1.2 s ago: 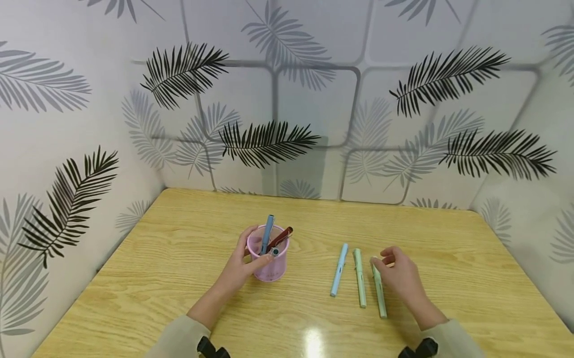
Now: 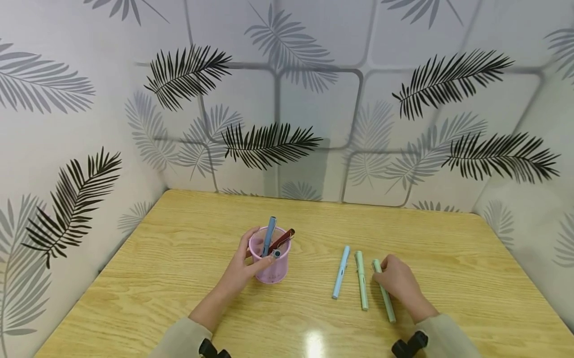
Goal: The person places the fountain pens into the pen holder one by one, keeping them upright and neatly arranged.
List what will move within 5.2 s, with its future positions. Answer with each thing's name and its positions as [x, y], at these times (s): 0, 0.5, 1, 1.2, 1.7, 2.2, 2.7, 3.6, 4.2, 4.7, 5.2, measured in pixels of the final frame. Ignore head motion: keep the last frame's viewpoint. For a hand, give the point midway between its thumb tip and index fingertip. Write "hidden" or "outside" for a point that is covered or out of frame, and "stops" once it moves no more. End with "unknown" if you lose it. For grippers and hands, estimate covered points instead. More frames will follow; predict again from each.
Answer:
light green fountain pen: [385, 291] [386, 291] [387, 284] [385, 279] [379, 268] [369, 260] [351, 249] [314, 229] [296, 224] [288, 240] [283, 245]
right hand: [374, 265] [375, 263] [375, 255] [375, 251] [371, 240] [364, 232] [348, 222] [317, 209] [302, 208] [297, 220] [302, 224]

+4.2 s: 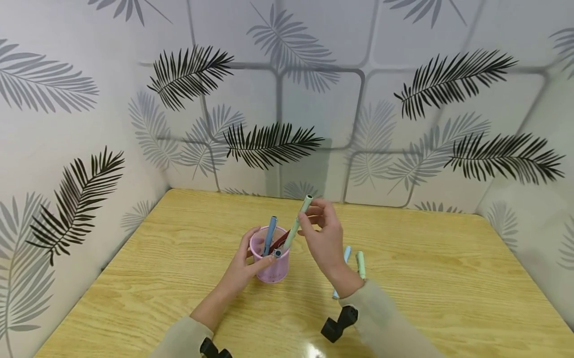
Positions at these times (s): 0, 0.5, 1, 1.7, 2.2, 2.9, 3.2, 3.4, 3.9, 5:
light green fountain pen: [297, 224] [289, 240] [283, 246] stops
right hand: [303, 207] [298, 220] [303, 224] [310, 229] [324, 232] [343, 237] [351, 240] [354, 243] [356, 251] [355, 257]

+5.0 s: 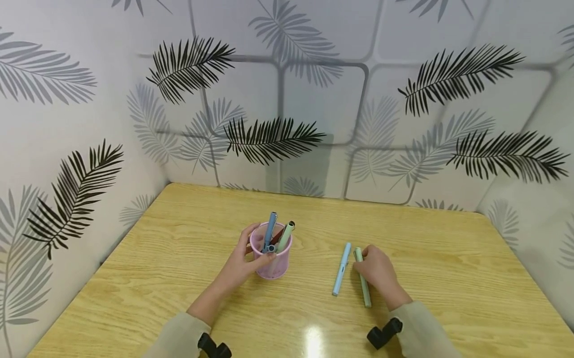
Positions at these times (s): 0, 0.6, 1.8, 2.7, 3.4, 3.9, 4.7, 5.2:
light green fountain pen: [363, 277] [364, 274] [336, 248] [296, 222] [280, 238] stops
right hand: [356, 254] [357, 248] [338, 223] [306, 209] [299, 218] [306, 221] [325, 232] [339, 242]

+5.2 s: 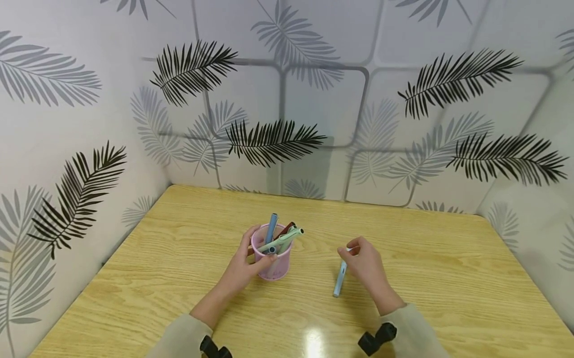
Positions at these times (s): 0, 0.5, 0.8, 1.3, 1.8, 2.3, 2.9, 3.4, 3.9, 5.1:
light blue fountain pen: [342, 271] [343, 270] [344, 270] [347, 271] [346, 263] [333, 251] [317, 237] [303, 233] [294, 234] [286, 245]
right hand: [340, 243] [342, 251] [340, 254] [340, 248] [340, 238] [332, 228] [319, 222] [308, 222] [304, 221] [304, 227]

